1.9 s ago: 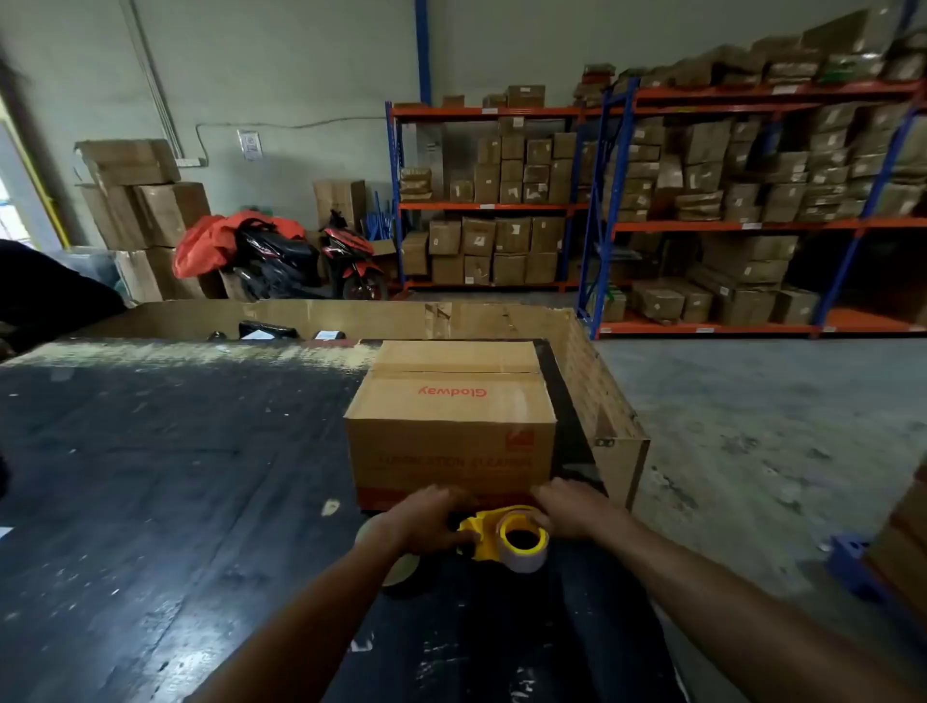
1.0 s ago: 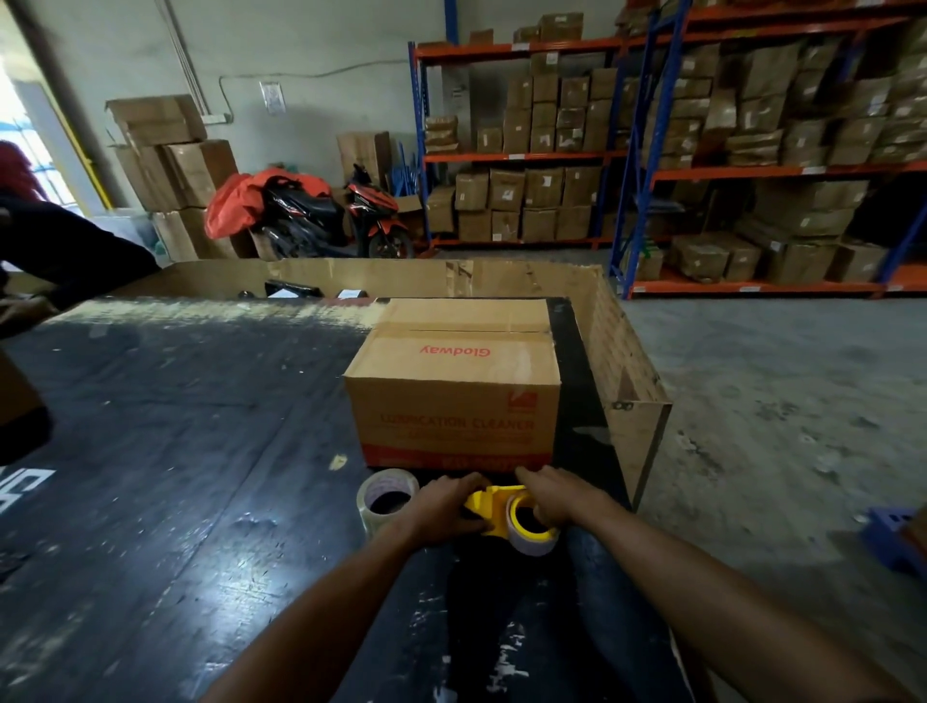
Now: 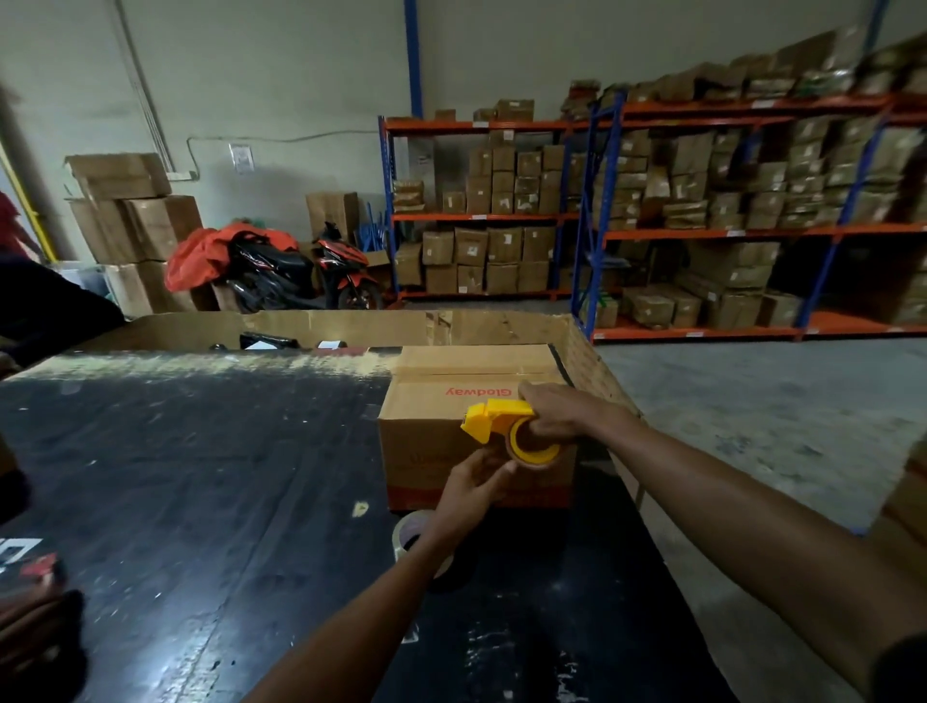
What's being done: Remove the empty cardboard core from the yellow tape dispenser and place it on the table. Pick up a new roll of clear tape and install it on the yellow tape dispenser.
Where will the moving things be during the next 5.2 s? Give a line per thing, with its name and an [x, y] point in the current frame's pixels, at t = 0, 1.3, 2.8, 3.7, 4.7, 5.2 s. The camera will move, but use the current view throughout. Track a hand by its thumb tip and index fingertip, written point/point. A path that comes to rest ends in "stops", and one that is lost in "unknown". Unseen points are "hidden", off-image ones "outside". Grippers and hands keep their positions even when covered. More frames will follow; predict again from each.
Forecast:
yellow tape dispenser: [510, 428] [520, 351] [488, 389] [478, 390] [482, 371] [496, 366]
empty cardboard tape core: [535, 446] [540, 367] [542, 536] stops
roll of clear tape: [416, 541] [416, 541] [433, 538] [478, 431] [502, 394] [508, 389]
left hand: [510, 466]/[511, 449] [524, 373]/[523, 369] [470, 527]/[424, 491] [481, 465]/[448, 394] [505, 434]/[466, 361] [511, 429]/[476, 358]
right hand: [529, 423]/[526, 410] [502, 319]/[529, 305] [473, 358]/[501, 352] [456, 360]/[495, 358] [480, 326]/[507, 341] [512, 383]/[505, 353]

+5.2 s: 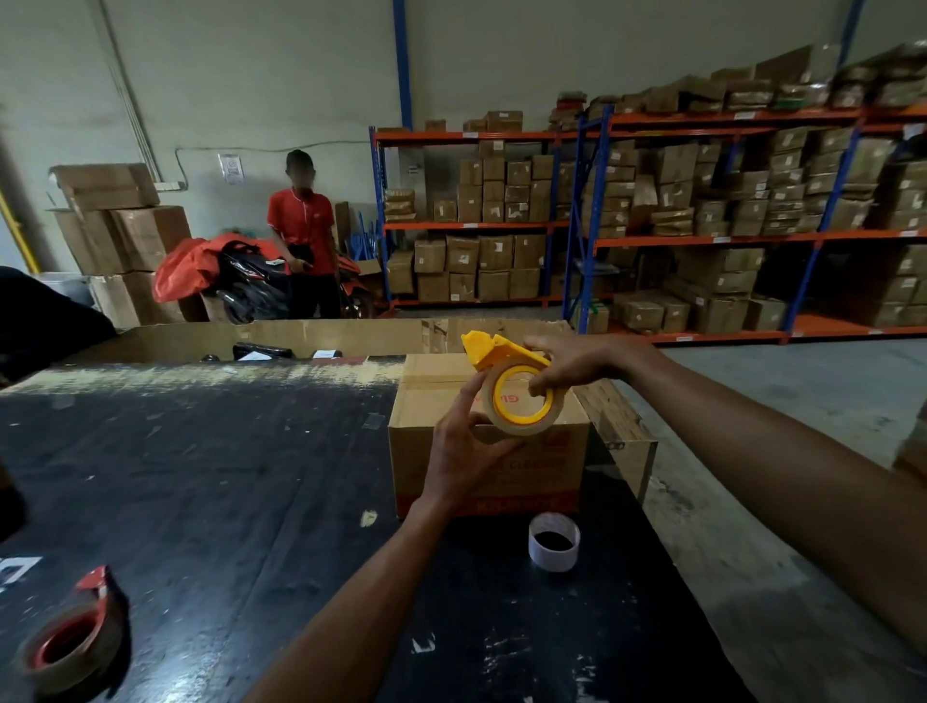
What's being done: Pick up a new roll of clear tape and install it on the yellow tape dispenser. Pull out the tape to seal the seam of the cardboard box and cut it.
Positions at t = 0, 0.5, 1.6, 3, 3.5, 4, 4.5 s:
yellow tape dispenser: [508, 373] [521, 366] [563, 375] [562, 377] [545, 413] stops
roll of clear tape: [523, 396] [536, 390] [597, 397] [579, 394] [565, 422] [568, 393] [565, 388]
left hand: [527, 435]/[491, 365] [510, 425]/[496, 408] [491, 361]/[481, 363] [522, 347]/[526, 357] [538, 370]/[536, 376] [541, 373]/[543, 377] [533, 361]/[520, 364]
right hand: [526, 389]/[517, 360] [537, 383]/[523, 366] [568, 381]/[568, 375] [565, 382]/[562, 335] [538, 406]/[550, 387] [536, 394]/[556, 389] [533, 391]/[555, 386]

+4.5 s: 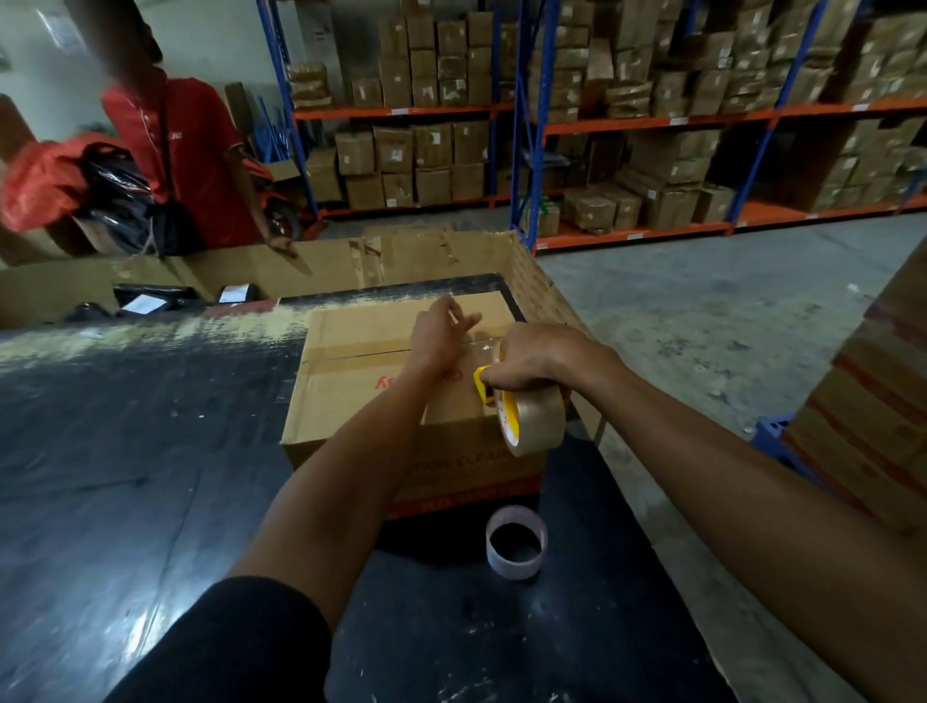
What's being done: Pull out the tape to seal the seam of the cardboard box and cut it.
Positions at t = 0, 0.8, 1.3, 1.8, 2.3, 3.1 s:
yellow tape dispenser: [498, 397] [509, 427] [514, 455] [526, 490] [499, 514] [359, 570]
roll of clear tape: [530, 416] [543, 442] [555, 472] [558, 502] [536, 532] [388, 588]
left hand: [479, 317]/[463, 320] [495, 375]/[499, 343] [502, 377]/[498, 344] [504, 375]/[499, 343] [492, 371]/[486, 345] [357, 393]/[351, 367]
right hand: [481, 378]/[511, 366] [487, 405]/[515, 384] [502, 418]/[536, 424] [517, 452]/[537, 457] [513, 513]/[528, 502] [372, 569]/[371, 542]

